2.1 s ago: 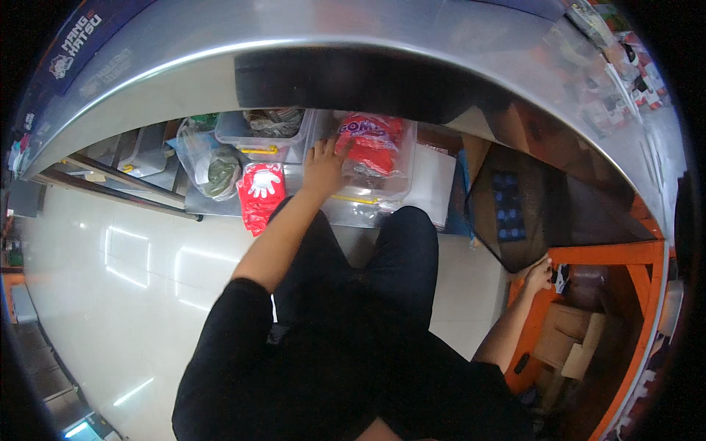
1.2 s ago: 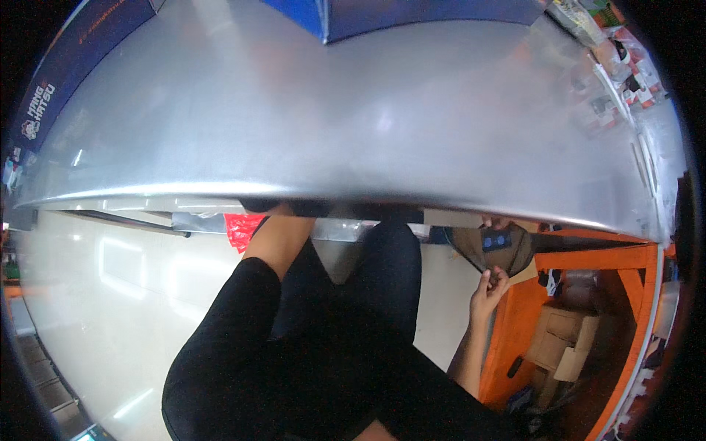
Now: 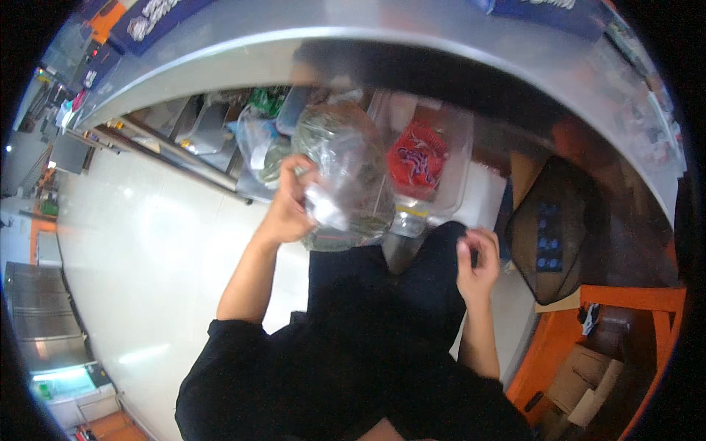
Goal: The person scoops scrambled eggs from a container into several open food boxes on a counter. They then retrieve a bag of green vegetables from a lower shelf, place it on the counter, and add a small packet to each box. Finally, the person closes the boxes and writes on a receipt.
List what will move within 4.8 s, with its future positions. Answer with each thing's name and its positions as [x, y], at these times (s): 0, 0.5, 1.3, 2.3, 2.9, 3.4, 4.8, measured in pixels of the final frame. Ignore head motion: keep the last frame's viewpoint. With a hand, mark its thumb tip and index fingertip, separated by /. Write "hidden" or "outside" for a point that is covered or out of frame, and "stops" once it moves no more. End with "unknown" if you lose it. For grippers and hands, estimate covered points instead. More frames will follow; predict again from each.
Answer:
large clear plastic bag of green packets: [342, 176] [336, 245] [333, 242] [335, 243] [331, 246] [332, 243] [333, 240]
left hand: [333, 215]/[313, 167] [333, 259]/[328, 232] [333, 253]/[331, 239] [335, 238]/[337, 238] [305, 232]/[318, 225] [334, 248]/[318, 220] [333, 244]/[331, 243]
right hand: [460, 247]/[466, 237] [348, 257]/[345, 233] [341, 246]/[334, 226] [351, 238]/[344, 230] [336, 251]/[334, 239] [342, 245]/[341, 214] [333, 247]/[341, 232]

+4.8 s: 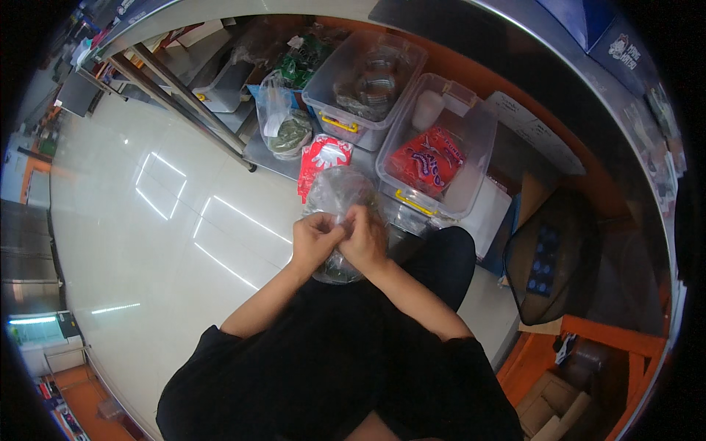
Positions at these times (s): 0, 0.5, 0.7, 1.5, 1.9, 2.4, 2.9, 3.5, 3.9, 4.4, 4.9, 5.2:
large clear plastic bag of green packets: [340, 220] [343, 228] [342, 226] [350, 228] [351, 228] [352, 227] [352, 231] [359, 218] [358, 215] [361, 221] [368, 220] [370, 219]
left hand: [339, 225]/[336, 224] [331, 226]/[329, 227] [327, 225]/[325, 223] [344, 231]/[340, 230] [354, 249]/[357, 239] [358, 249]/[364, 236] [338, 234]/[344, 223] [290, 200]/[297, 168] [320, 226]/[331, 209] [317, 200]/[338, 188] [313, 194]/[338, 184] [327, 213]/[357, 205]
right hand: [338, 228]/[350, 214] [345, 243]/[349, 231] [344, 237]/[347, 231] [350, 246]/[363, 246] [367, 237]/[361, 239] [392, 225]/[384, 232] [370, 239]/[367, 221] [429, 208]/[437, 196] [366, 243]/[369, 219] [406, 223]/[406, 212] [366, 244]/[363, 224] [340, 212]/[342, 184]

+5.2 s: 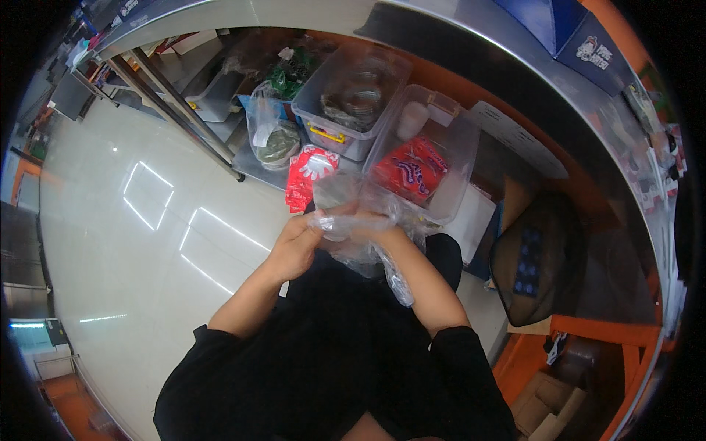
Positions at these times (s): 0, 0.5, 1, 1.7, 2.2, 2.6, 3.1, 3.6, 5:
large clear plastic bag of green packets: [359, 226] [360, 225] [374, 224] [377, 209] [402, 193] [441, 164] [416, 164] hidden hidden
bundle of green sauce packets: hidden hidden [383, 211] [461, 230] [537, 277] [535, 304] [513, 301] [459, 346] hidden
left hand: [319, 216]/[347, 210] [319, 218]/[350, 214] [343, 185]/[362, 177] [358, 150]/[378, 161] [399, 73]/[450, 102] [433, 18]/[471, 30] [347, 223]/[336, 193] [327, 305]/[324, 263] [306, 355]/[297, 336]
right hand: [329, 219]/[331, 192] [357, 227]/[353, 202] [382, 225]/[389, 199] [491, 228]/[485, 216] [560, 286]/[562, 274] [549, 321]/[552, 310] [528, 315]/[530, 301] [494, 345]/[490, 332] unknown

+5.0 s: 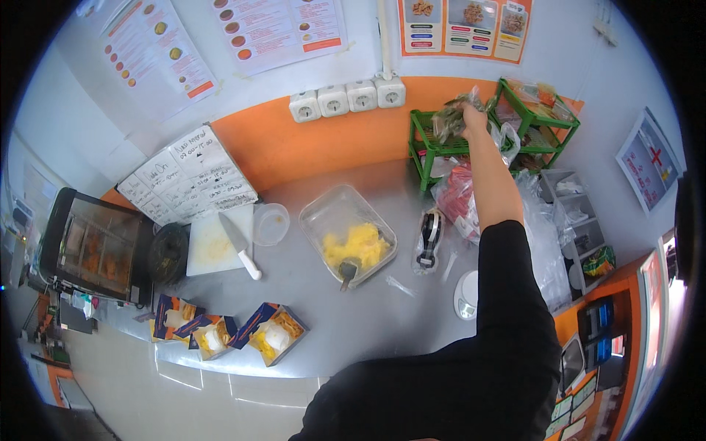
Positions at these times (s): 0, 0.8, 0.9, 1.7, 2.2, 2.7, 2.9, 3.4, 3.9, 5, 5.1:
small green sauce packet: hidden hidden hidden hidden hidden [439, 93] [371, 155] [321, 358] [274, 357] [291, 349] [290, 345]
small green sauce packet: hidden hidden hidden hidden hidden hidden [368, 154] [316, 358] [267, 373] [217, 380] [214, 382]
small green sauce packet: hidden hidden hidden hidden hidden hidden [368, 154] [316, 358] [269, 375] [218, 385] [217, 386]
small green sauce packet: hidden hidden hidden hidden hidden hidden [368, 154] [316, 358] [269, 375] [219, 386] [218, 389]
left hand: [309, 416]/[304, 411] [293, 425]/[287, 423] [294, 425]/[289, 423] [299, 426]/[295, 423] [298, 422]/[300, 422] [308, 420]/[304, 422] [300, 385]/[297, 382] [299, 355]/[309, 347] [263, 366]/[272, 362] [211, 377]/[218, 375] [209, 379]/[218, 377]
right hand: [462, 100]/[462, 102] [478, 112]/[479, 111] [481, 102]/[483, 102] [483, 92]/[483, 95] [454, 131]/[455, 118] [438, 94]/[439, 96] [368, 160]/[369, 163] [316, 367]/[306, 343] [267, 362]/[269, 350] [294, 352]/[288, 350] [295, 349]/[290, 346]

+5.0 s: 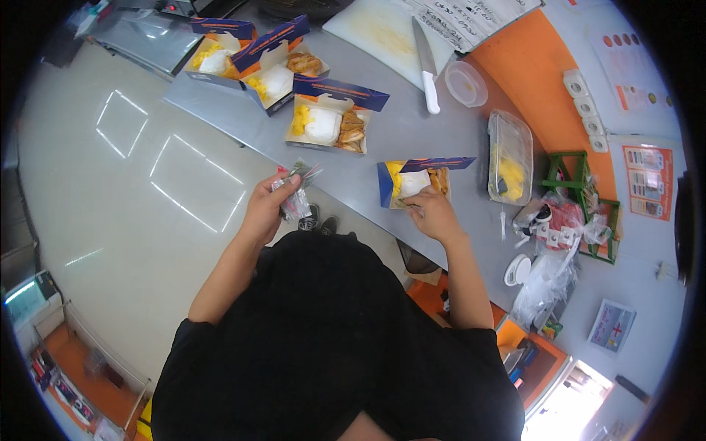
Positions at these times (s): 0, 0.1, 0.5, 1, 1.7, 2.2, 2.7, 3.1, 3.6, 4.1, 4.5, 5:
small green sauce packet: [298, 185] [296, 186] [303, 206] [308, 170] [320, 145] hidden hidden hidden hidden hidden hidden hidden
small green sauce packet: [295, 193] [294, 196] [300, 218] [289, 188] [216, 135] [224, 115] [241, 112] [291, 106] hidden hidden hidden hidden
small green sauce packet: [295, 196] [294, 200] [300, 223] [288, 193] [214, 136] [219, 121] [209, 140] [216, 131] [214, 118] [193, 126] [216, 77] [222, 74]
left hand: [295, 176]/[303, 178] [295, 180]/[302, 182] [304, 206]/[310, 201] [297, 181]/[300, 170] [220, 113]/[229, 128] [214, 108]/[227, 112] [208, 136]/[230, 115] [209, 132]/[227, 117] [206, 117]/[208, 112] [192, 114]/[196, 110] [189, 105]/[195, 93] [183, 118]/[191, 106]
right hand: [414, 211]/[407, 204] [411, 207]/[405, 199] [386, 205]/[394, 189] [312, 171]/[314, 156] [317, 153]/[316, 148] [226, 118]/[241, 112] [258, 104]/[260, 104] [282, 117]/[294, 107] [208, 127]/[230, 97] [187, 137]/[200, 130] [213, 82]/[215, 75] [218, 83]/[221, 76]

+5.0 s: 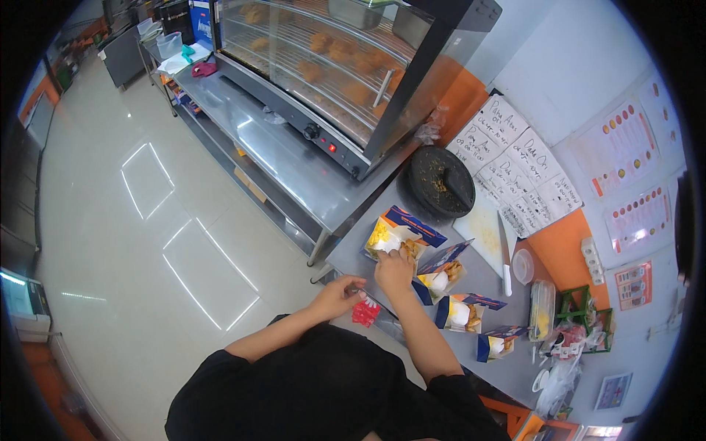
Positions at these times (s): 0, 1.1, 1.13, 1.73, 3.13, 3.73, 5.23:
left hand: [364, 296]/[364, 282] [363, 298]/[364, 287] [362, 298]/[364, 287] [374, 310]/[373, 304] [510, 389]/[503, 390] [504, 390]/[505, 370] [497, 393]/[501, 372]
right hand: [381, 263]/[383, 255] [374, 269]/[375, 254] [374, 269]/[375, 254] [391, 286]/[399, 282] [523, 412]/[526, 408] [578, 367]/[579, 366] [592, 323]/[596, 322]

